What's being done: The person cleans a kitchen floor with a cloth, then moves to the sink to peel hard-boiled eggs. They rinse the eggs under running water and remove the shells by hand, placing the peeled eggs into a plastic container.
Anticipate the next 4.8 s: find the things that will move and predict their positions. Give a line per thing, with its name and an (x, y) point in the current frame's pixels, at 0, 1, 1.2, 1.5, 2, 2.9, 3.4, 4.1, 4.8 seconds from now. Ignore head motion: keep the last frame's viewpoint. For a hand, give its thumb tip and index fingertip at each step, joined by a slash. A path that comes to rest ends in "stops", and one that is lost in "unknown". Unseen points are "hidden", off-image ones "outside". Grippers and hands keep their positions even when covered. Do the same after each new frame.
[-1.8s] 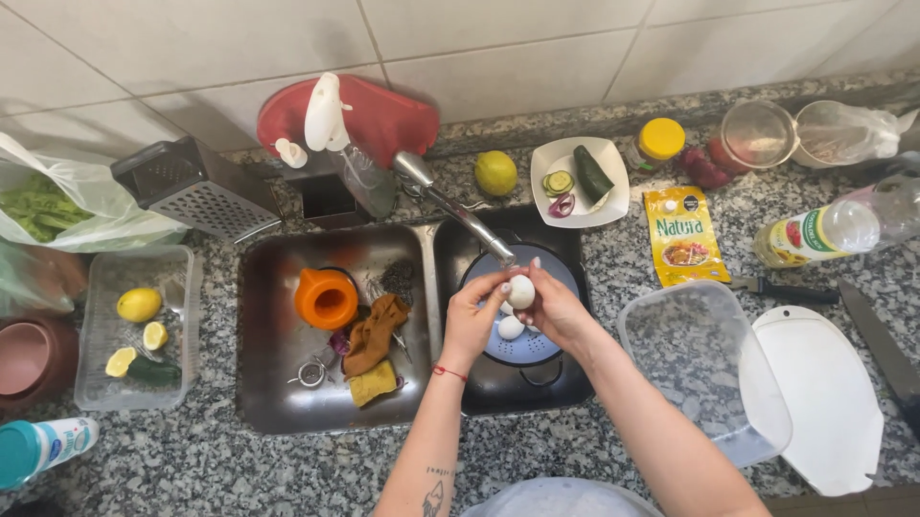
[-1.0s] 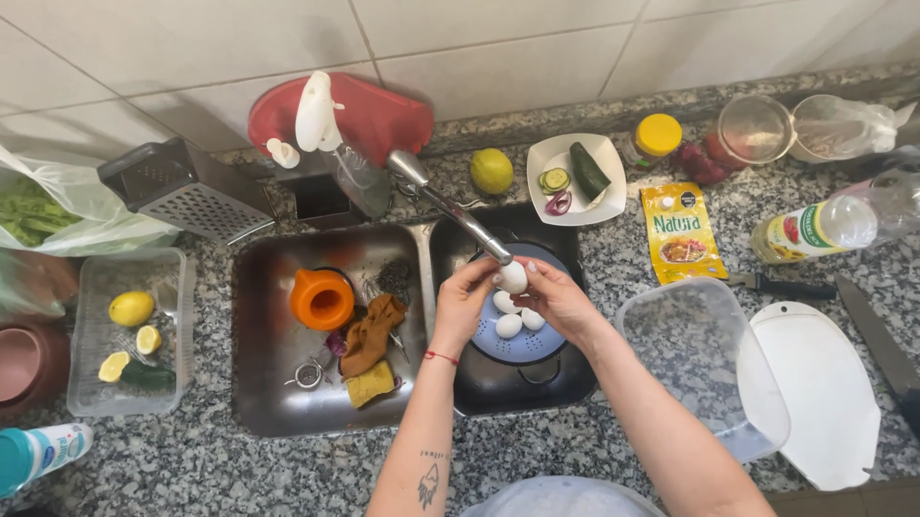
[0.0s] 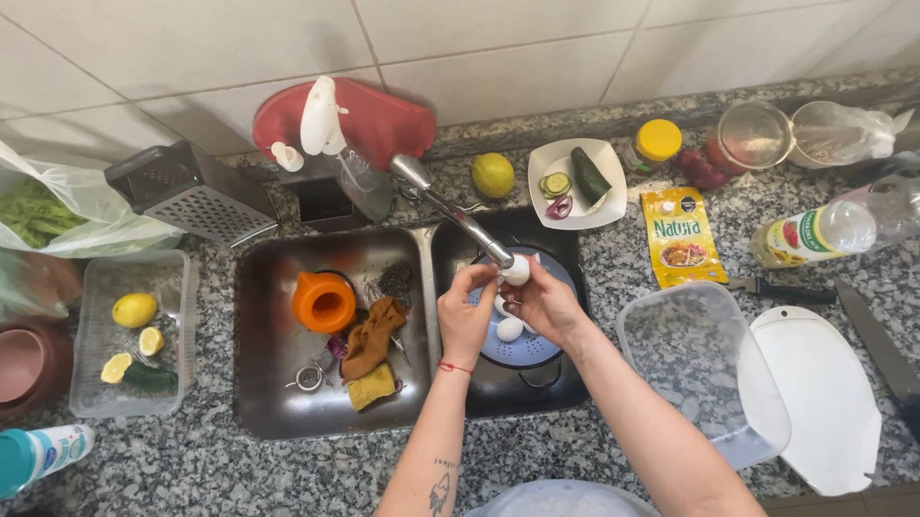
white hard-boiled egg: (515, 269) (507, 274) (507, 275) (506, 272) (510, 265) (508, 275) (509, 275) (511, 277) (528, 370)
left hand: (498, 280)/(494, 272) (501, 278)/(500, 267) (501, 278)/(501, 272) (499, 279)/(500, 274) (502, 292)/(503, 289) (490, 270)/(493, 263) (495, 267)/(500, 260) (492, 273)/(497, 264) (512, 373)/(518, 375)
right hand: (533, 254)/(507, 258) (519, 262)/(504, 258) (518, 261)/(505, 254) (518, 261)/(506, 252) (524, 255)/(508, 246) (522, 263)/(512, 257) (516, 269)/(513, 259) (513, 290)/(513, 261) (542, 364)/(529, 336)

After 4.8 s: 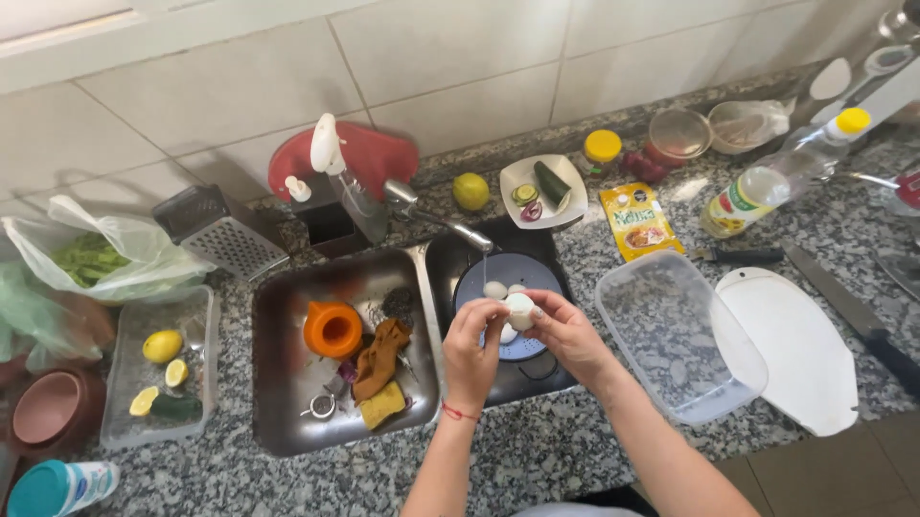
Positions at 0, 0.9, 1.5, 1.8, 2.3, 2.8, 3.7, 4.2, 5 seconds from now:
white hard-boiled egg: (517, 310) (548, 301) (493, 238) (492, 245) (495, 243) (498, 240) (494, 242) (493, 239) (479, 284)
left hand: (503, 310)/(508, 307) (536, 307)/(525, 280) (485, 253)/(478, 242) (489, 261)/(481, 246) (485, 259)/(481, 247) (490, 261)/(479, 247) (488, 260)/(478, 247) (485, 263)/(482, 255) (493, 297)/(480, 278)
right hand: (529, 307)/(516, 291) (547, 303)/(534, 281) (495, 251)/(491, 233) (496, 262)/(492, 241) (499, 261)/(493, 237) (498, 260)/(494, 234) (501, 254)/(499, 241) (506, 245)/(492, 237) (506, 282)/(501, 281)

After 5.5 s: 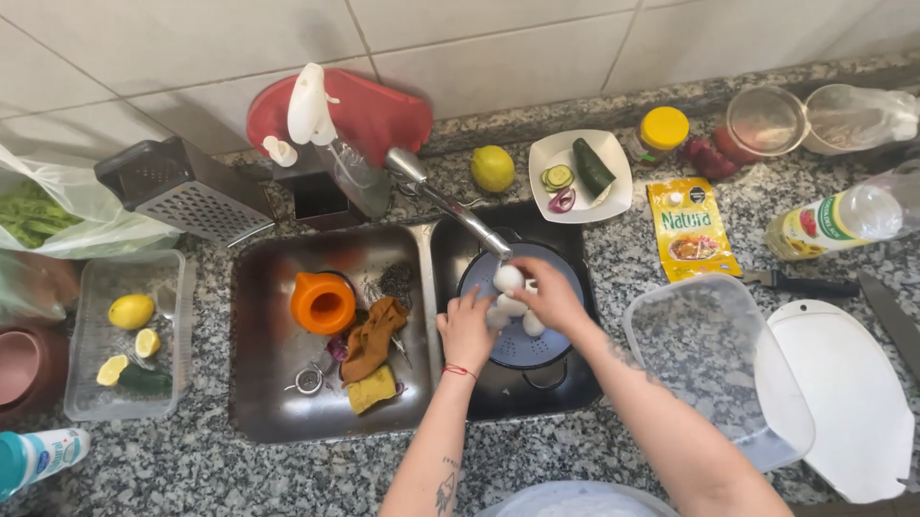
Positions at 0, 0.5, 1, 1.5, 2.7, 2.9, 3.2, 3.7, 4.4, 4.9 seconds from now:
white hard-boiled egg: (496, 314) (517, 309) stops
white hard-boiled egg: (507, 279) (583, 251) (528, 262) (507, 266) (514, 266) (519, 265) (516, 268) (515, 270) stops
left hand: (492, 328)/(494, 302) (512, 294)/(513, 282) (513, 268)/(522, 263) (500, 270)/(494, 246) (501, 259)/(513, 246) (504, 261)/(514, 249) (502, 261)/(511, 251) (490, 266)/(497, 259) (513, 280)/(510, 272) (519, 291)/(508, 287)
right hand: (510, 295)/(511, 265) (585, 264)/(572, 240) (534, 287)/(529, 244) (508, 275)/(508, 242) (513, 265)/(516, 245) (523, 264)/(522, 245) (520, 268)/(521, 251) (522, 266)/(518, 253) (531, 247)/(512, 252) (520, 250)/(508, 262)

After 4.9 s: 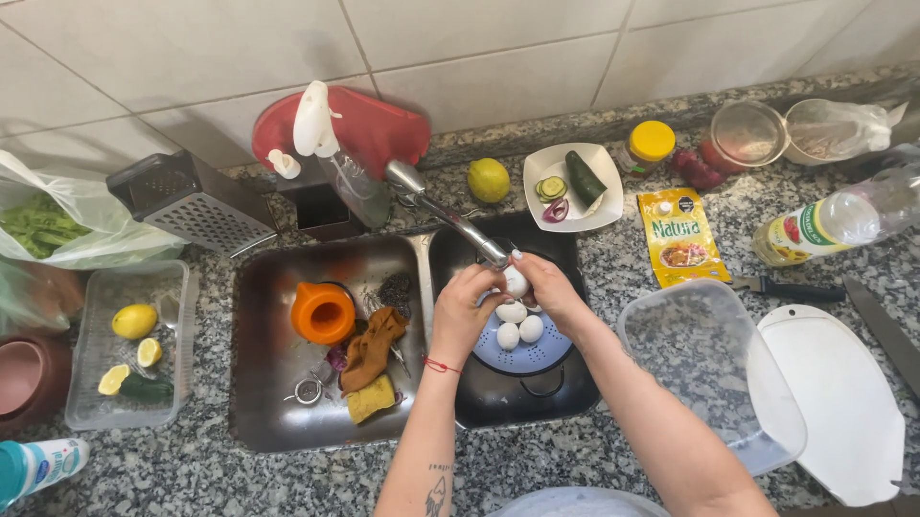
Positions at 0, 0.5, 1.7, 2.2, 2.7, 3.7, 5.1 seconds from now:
left hand: (513, 294)/(503, 289) (505, 289)/(497, 287) (513, 286)/(501, 279) (501, 284)/(489, 288) (507, 284)/(489, 278) (508, 284)/(509, 264) (505, 286)/(493, 286)
right hand: (515, 255)/(503, 268) (522, 250)/(502, 259) (526, 256)/(507, 256) (526, 258)/(510, 251) (524, 260)/(510, 251) (539, 250)/(508, 272) (522, 259)/(502, 261)

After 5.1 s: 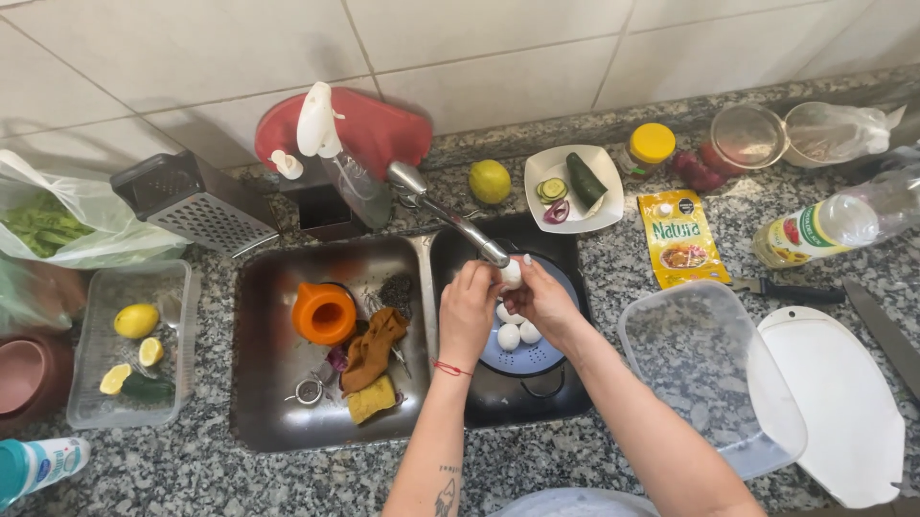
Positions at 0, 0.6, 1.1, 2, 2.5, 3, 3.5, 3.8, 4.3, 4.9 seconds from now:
left hand: (507, 284)/(495, 284) (496, 283)/(500, 260) (493, 275)/(492, 260) (496, 275)/(496, 274) (500, 281)/(495, 271) (499, 284)/(494, 281) (500, 284)/(491, 266) (503, 281)/(489, 270) stops
right hand: (524, 257)/(503, 260) (533, 247)/(503, 282) (520, 270)/(510, 257) (524, 262)/(505, 268) (521, 269)/(509, 265) (522, 267)/(510, 259) (517, 277)/(510, 259) (519, 276)/(508, 263) (515, 276)/(511, 256) (508, 277)/(514, 248)

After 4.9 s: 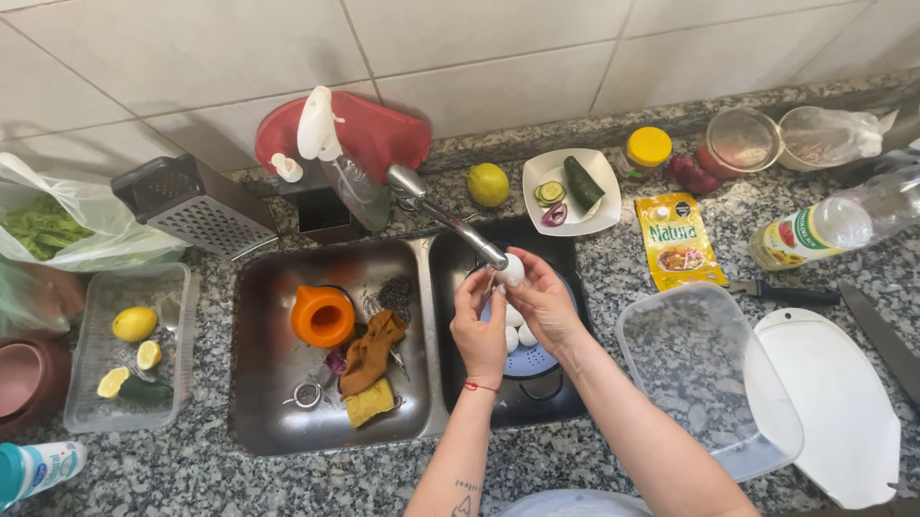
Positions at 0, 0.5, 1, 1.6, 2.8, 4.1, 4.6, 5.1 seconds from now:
right hand: (507, 279)/(513, 250) (514, 272)/(508, 252) (507, 276)/(512, 248) (508, 283)/(512, 251) (510, 271)/(507, 250) (505, 270)/(500, 250) (521, 264)/(506, 252) (514, 268)/(504, 253)

